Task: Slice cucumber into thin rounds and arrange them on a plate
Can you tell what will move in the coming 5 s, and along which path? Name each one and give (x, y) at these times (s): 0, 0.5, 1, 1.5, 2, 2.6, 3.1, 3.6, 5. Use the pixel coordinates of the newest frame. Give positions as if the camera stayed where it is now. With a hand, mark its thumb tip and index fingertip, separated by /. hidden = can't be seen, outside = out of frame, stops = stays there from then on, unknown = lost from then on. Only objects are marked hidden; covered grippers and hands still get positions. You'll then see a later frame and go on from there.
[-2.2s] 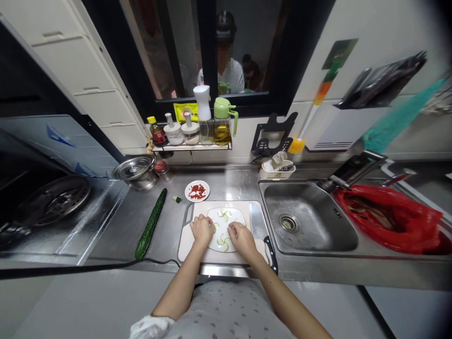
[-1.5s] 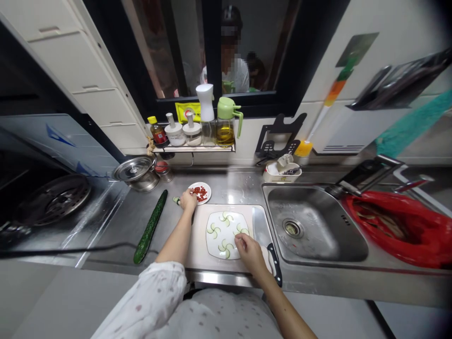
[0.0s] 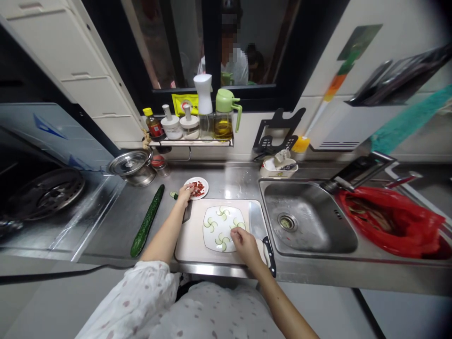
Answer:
small red chili piece: hidden hidden hidden hidden hidden (195, 191) (202, 190) (209, 194) (222, 211)
left hand: (194, 187)/(194, 185) (187, 190)/(189, 186) (194, 192)/(196, 192) (194, 193)/(194, 194) (193, 194)/(192, 193) (197, 191)/(195, 193) (202, 190)/(202, 191) (208, 193)/(209, 194) (221, 213)/(221, 212)
right hand: (233, 233)/(230, 234) (235, 235)/(232, 235) (235, 234)/(233, 237) (234, 233)/(232, 236) (233, 234)/(231, 237) (213, 209)/(212, 210) (212, 190)/(208, 189) (213, 193)/(211, 193) (225, 211)/(224, 212)

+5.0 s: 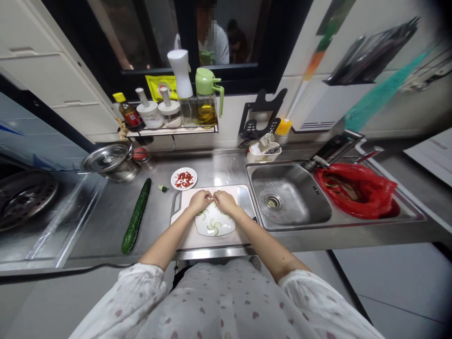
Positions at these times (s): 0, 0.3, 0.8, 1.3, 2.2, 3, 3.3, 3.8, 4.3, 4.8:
small red chili piece: hidden hidden hidden hidden hidden hidden hidden (181, 179) (210, 194) (226, 210)
left hand: (211, 200)/(211, 198) (210, 200)/(211, 200) (209, 200)/(211, 198) (210, 198)/(212, 199) (199, 192)/(199, 192) (179, 181)/(180, 180) (179, 182)/(181, 181) (180, 180)/(180, 181) (210, 195)/(209, 194) (227, 210)/(224, 211)
right hand: (215, 198)/(214, 199) (215, 198)/(214, 199) (217, 197)/(215, 198) (216, 198)/(215, 199) (221, 207)/(218, 207) (235, 217)/(233, 217) (236, 217)/(234, 217) (236, 218)/(234, 218) (230, 215)/(229, 218) (227, 211)/(228, 213)

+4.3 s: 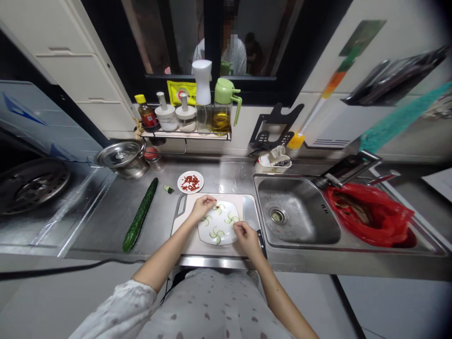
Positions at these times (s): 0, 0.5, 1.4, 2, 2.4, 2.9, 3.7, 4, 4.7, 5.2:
small red chili piece: (215, 202) (231, 220) (237, 214) (230, 220) stops
left hand: (216, 202)/(215, 201) (232, 220)/(229, 220) (218, 212)/(218, 210) (227, 219)/(227, 217) (228, 220)/(229, 220) (228, 219)/(229, 221) (227, 219)/(229, 219) (227, 219)/(230, 219) (212, 207)/(212, 206) (181, 188)/(182, 187)
right hand: (235, 226)/(233, 228) (233, 222)/(232, 223) (239, 214)/(239, 215) (233, 219)/(232, 219) (233, 218)/(233, 219) (234, 219)/(233, 219) (233, 219)/(232, 219) (234, 219)/(233, 219) (232, 228)/(232, 230) (236, 230)/(235, 232)

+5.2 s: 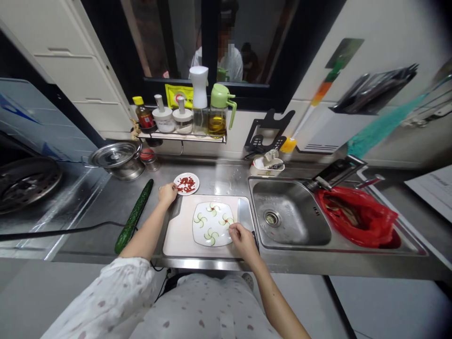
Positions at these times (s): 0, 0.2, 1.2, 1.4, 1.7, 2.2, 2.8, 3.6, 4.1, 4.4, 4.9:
small red chili piece: hidden hidden (182, 184) (190, 187) (196, 195) (209, 206) (210, 215) (210, 234) stops
left hand: (176, 189)/(177, 188) (177, 188)/(179, 188) (184, 185)/(183, 185) (191, 186)/(189, 186) (198, 195)/(197, 193) (208, 208)/(207, 202) (209, 220)/(211, 213) (206, 234)/(209, 231) (208, 234)/(210, 233) stops
right hand: (230, 230)/(230, 232) (231, 230)/(230, 231) (232, 233)/(230, 234) (230, 232)/(229, 234) (227, 224)/(226, 226) (212, 207)/(209, 207) (211, 219)/(210, 221) (214, 235)/(213, 237) stops

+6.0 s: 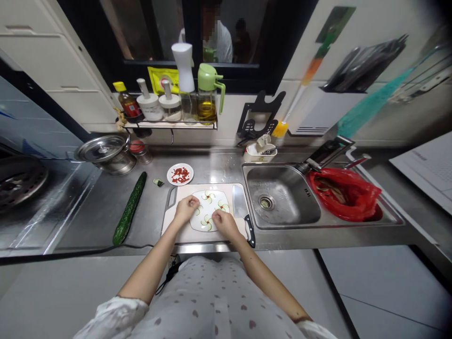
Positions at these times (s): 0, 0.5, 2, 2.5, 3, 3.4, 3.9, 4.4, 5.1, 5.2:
small red chili piece: hidden hidden hidden (179, 175) (186, 178) (197, 199) (199, 204) (198, 206) stops
left hand: (197, 203)/(198, 203) (175, 181)/(175, 180) (180, 178)/(178, 177) (180, 174)/(179, 174) (189, 178)/(187, 177) (197, 204)/(198, 199) (197, 208)/(200, 199) (190, 203)/(192, 198) (193, 206)/(195, 202) (194, 206)/(195, 202)
right hand: (215, 216)/(212, 219) (220, 215)/(217, 218) (223, 215)/(221, 219) (223, 215)/(221, 218) (219, 212)/(218, 214) (209, 206)/(207, 207) (201, 206)/(200, 207) stops

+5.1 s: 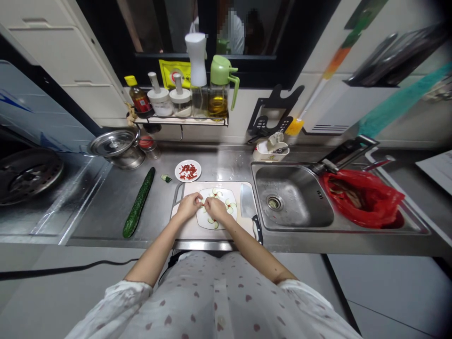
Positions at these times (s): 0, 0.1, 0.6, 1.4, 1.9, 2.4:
left hand: (201, 203)/(202, 199) (201, 203)/(203, 200) (202, 204)/(203, 201) (201, 204)/(203, 201) (195, 201)/(197, 198) (193, 209)/(192, 205)
right hand: (207, 203)/(206, 206) (206, 203)/(206, 206) (206, 204)/(206, 204) (206, 203)/(205, 204) (223, 199)/(220, 198) (239, 219)/(239, 213)

